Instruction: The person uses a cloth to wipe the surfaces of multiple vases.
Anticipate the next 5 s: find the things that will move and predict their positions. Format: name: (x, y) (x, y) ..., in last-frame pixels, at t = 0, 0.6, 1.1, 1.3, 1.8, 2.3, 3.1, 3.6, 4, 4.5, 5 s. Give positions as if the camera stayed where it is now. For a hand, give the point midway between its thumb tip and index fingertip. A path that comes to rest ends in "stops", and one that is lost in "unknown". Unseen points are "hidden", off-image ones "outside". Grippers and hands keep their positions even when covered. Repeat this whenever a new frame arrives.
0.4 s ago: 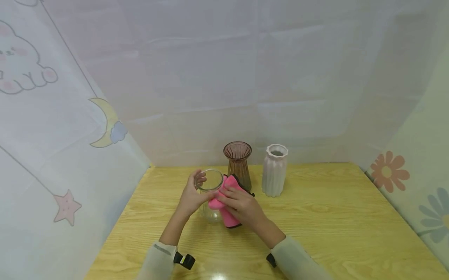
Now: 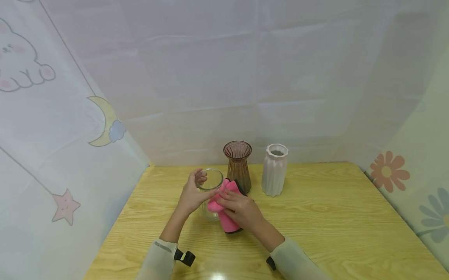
pink cloth with black trim: (227, 206) (230, 216) (232, 220) (233, 211) (230, 199) (228, 205) (232, 218) (232, 209) (229, 198) (227, 205) (230, 213)
right hand: (223, 205) (223, 214) (225, 217) (229, 210) (225, 199) (224, 205) (224, 216) (227, 208) (225, 199) (223, 205) (224, 212)

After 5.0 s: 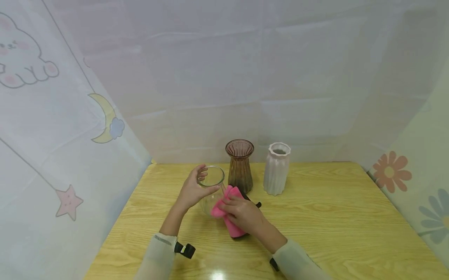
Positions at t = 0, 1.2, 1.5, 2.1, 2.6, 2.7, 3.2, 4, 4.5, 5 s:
pink cloth with black trim: (232, 212) (233, 195) (229, 199) (231, 209) (231, 214) (232, 216) (233, 200) (230, 203) (232, 212) (234, 218)
right hand: (226, 210) (228, 198) (226, 199) (225, 208) (225, 214) (226, 215) (230, 202) (225, 202) (225, 210) (226, 215)

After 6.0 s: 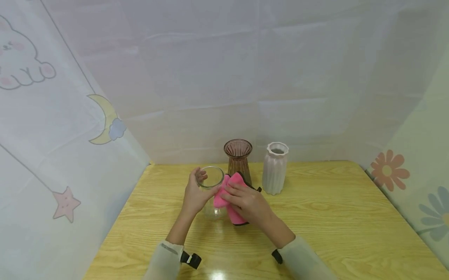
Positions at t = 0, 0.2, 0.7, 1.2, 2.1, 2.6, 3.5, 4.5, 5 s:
clear glass vase: (213, 192) (213, 192) (213, 192) (212, 191) (211, 188) (209, 183) (206, 177) stops
pink cloth with black trim: (234, 198) (232, 198) (229, 203) (231, 212) (234, 215) (239, 208) (250, 200) (267, 195) (270, 192)
left hand: (215, 176) (215, 177) (216, 177) (214, 175) (212, 170) (210, 166) (206, 159) (202, 151) (219, 140)
right hand: (229, 200) (226, 199) (224, 203) (224, 209) (228, 210) (235, 202) (252, 192) (271, 185) (276, 184)

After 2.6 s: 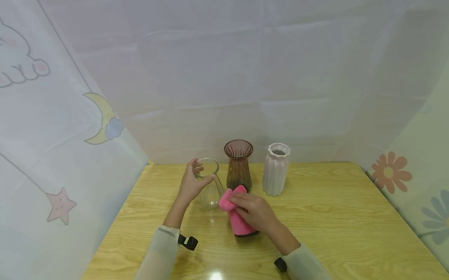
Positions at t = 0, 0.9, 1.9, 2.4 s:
clear glass vase: (208, 185) (206, 178) stops
pink cloth with black trim: (239, 211) (251, 202) (269, 199) (272, 195)
left hand: (210, 167) (206, 159) (201, 152) (219, 140)
right hand: (235, 204) (253, 194) (274, 188) (279, 186)

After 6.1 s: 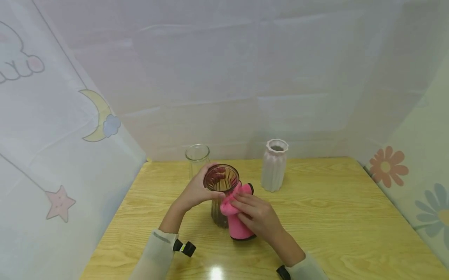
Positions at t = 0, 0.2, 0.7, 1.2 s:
pink cloth with black trim: (239, 212) (239, 214) (242, 221) (247, 225)
right hand: (237, 206) (238, 210) (240, 218) (241, 223)

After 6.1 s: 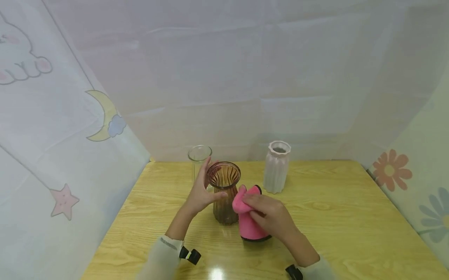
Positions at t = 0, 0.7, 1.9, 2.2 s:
pink cloth with black trim: (250, 213) (242, 203) (243, 226) (246, 227)
right hand: (250, 208) (239, 198) (238, 223) (242, 220)

